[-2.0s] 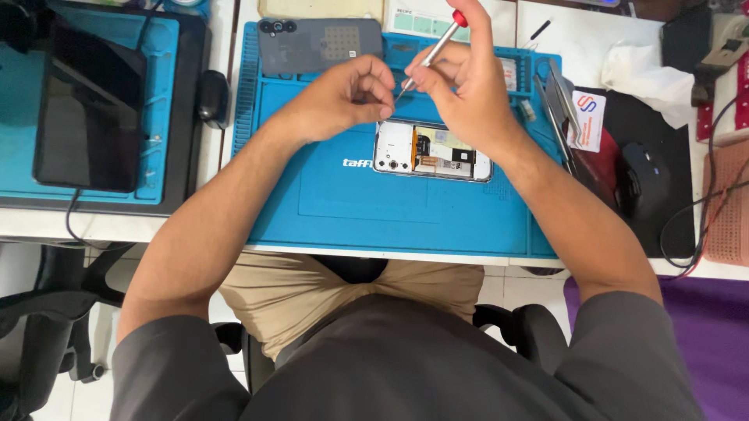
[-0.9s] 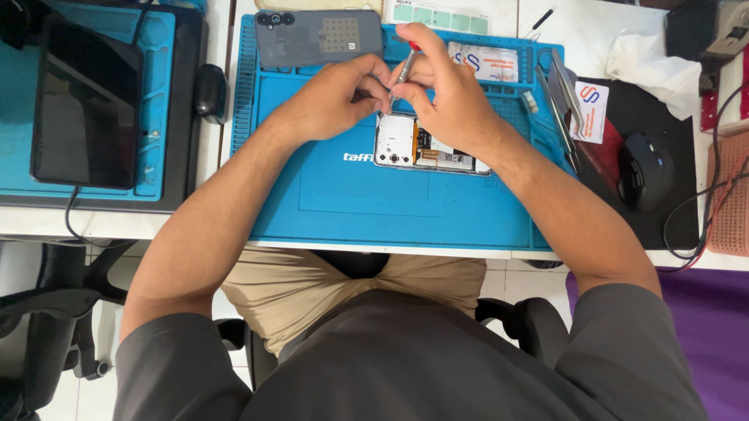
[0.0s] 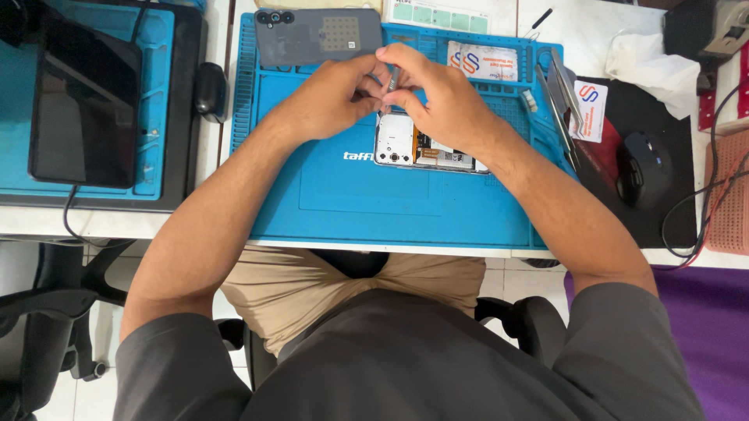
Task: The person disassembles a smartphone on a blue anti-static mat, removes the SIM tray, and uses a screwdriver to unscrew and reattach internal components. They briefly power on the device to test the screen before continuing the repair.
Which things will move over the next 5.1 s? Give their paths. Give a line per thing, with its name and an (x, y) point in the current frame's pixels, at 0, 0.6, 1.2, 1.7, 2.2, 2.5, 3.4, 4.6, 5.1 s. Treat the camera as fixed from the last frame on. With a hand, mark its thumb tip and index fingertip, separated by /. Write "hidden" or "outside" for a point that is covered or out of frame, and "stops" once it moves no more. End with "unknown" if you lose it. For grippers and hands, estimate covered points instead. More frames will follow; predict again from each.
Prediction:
right hand: (387, 97)/(381, 53) (386, 88)/(389, 45) (388, 89)/(384, 44) (391, 90)/(386, 48) (392, 99)/(384, 53) (383, 97)/(392, 48) (382, 99)/(376, 58) (389, 84)/(393, 50) (395, 80)/(392, 46)

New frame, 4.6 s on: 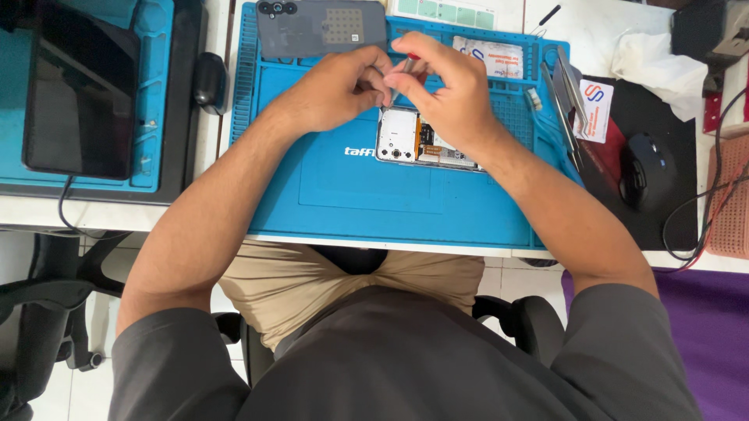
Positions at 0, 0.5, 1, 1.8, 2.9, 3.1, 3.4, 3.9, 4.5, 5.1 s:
silver screwdriver with red cap: (401, 76) (400, 77) (399, 77) (394, 79) (402, 78) (413, 73) (501, 30) (530, 49) (525, 48) (507, 57)
left hand: (385, 100)/(389, 83) (384, 98)/(389, 79) (386, 98)/(388, 80) (372, 164)/(385, 100) (381, 170)/(399, 100) (385, 170)/(393, 106) (393, 137)/(394, 99) (407, 69)/(410, 63) (415, 62)/(414, 57) (387, 88)/(388, 70)
right hand: (392, 79)/(397, 44) (398, 75)/(396, 40) (395, 83)/(391, 40) (399, 84)/(387, 40) (392, 81)/(398, 43) (403, 85)/(408, 42) (502, 29)/outside (532, 43)/outside (525, 44)/outside (501, 60)/(555, 2)

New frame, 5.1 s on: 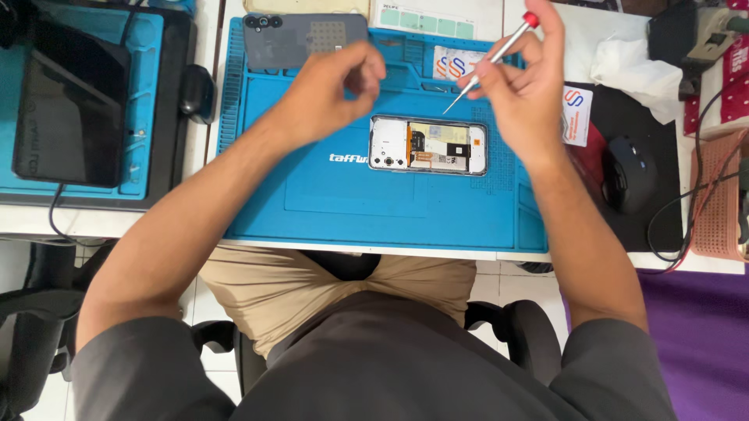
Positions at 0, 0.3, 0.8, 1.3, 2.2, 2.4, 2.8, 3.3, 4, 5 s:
silver screwdriver with red cap: (489, 64) (424, 67) (408, 74) (403, 80) (387, 93) (387, 94) stops
left hand: (374, 96)/(374, 79) (368, 128)/(362, 93) (371, 133)/(363, 97) (372, 129)/(365, 96) (369, 130)/(373, 106) (369, 129)/(374, 105) (367, 128)/(371, 108) (367, 129)/(371, 109) (367, 129)/(371, 110) (377, 126)/(379, 111)
right hand: (484, 67)/(532, 11) (416, 79)/(456, 13) (400, 85)/(433, 22) (396, 91)/(425, 36) (386, 103)/(381, 61) (387, 103)/(382, 61) (385, 108)/(383, 69) (390, 103)/(388, 62) (392, 101)/(390, 60) (378, 112)/(379, 70)

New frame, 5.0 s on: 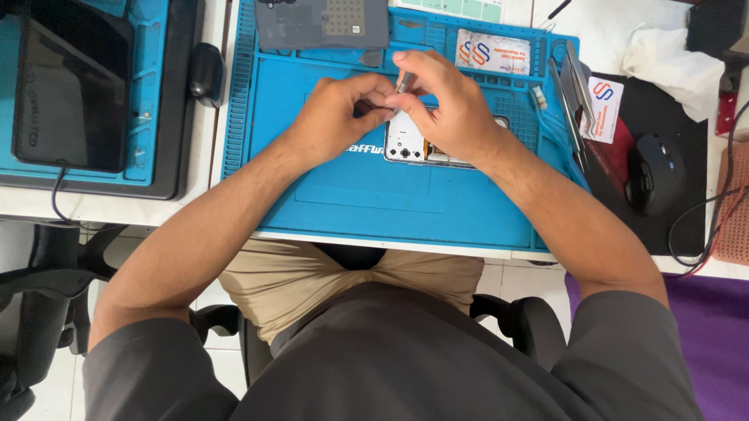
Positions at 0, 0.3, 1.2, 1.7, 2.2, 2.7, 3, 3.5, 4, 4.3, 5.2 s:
right hand: (392, 99)/(397, 56) (391, 100)/(393, 59) (402, 88)/(394, 56) (406, 88)/(403, 63) (400, 96)/(388, 64) (402, 90)/(389, 60) (389, 98)/(390, 69) (394, 93)/(398, 63) (392, 92)/(398, 61) (405, 88)/(407, 59) (402, 95)/(402, 68)

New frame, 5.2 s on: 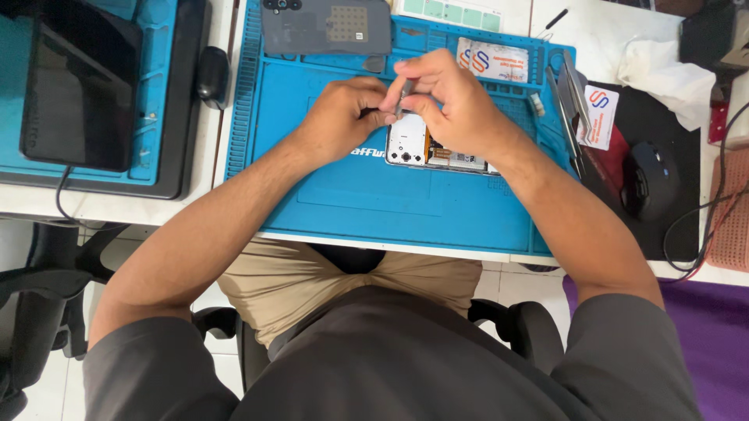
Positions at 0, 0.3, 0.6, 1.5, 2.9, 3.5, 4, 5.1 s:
silver screwdriver with red cap: (405, 90) (403, 92) (404, 91) (403, 92) (518, 95) (500, 123) (492, 122) (488, 62)
left hand: (393, 120)/(397, 109) (394, 121)/(398, 109) (395, 120)/(398, 108) (393, 121)/(398, 109) (385, 82)/(387, 77) (385, 64)/(387, 63) (395, 63)/(397, 63) (408, 104)/(406, 84)
right hand: (403, 100)/(404, 74) (394, 102)/(403, 71) (403, 96)/(403, 69) (398, 104)/(405, 76) (512, 89)/(516, 44) (455, 187)/(466, 114) (449, 188)/(464, 120) (468, 61)/(528, 15)

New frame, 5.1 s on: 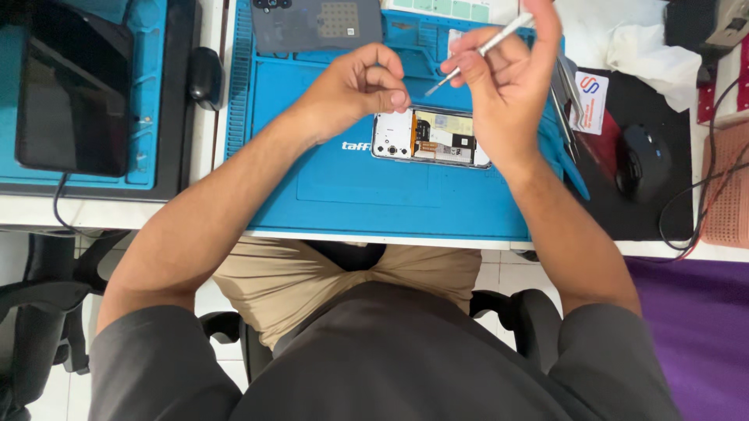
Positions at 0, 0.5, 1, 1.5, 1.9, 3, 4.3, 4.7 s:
silver screwdriver with red cap: (480, 51) (470, 64) (469, 68) (423, 91) (409, 98) (397, 106) stops
left hand: (401, 98)/(399, 78) (406, 99)/(400, 80) (405, 104)/(395, 78) (381, 121)/(389, 101) (363, 121)/(389, 112) (363, 120)/(391, 105) (365, 112)/(388, 101) (362, 111)/(386, 97)
right hand: (460, 52)/(517, 3) (450, 66)/(515, 17) (446, 73)/(514, 28) (405, 102)/(437, 48) (391, 116)/(409, 59) (380, 122)/(381, 87) (379, 124)/(381, 91) (378, 119)/(385, 87)

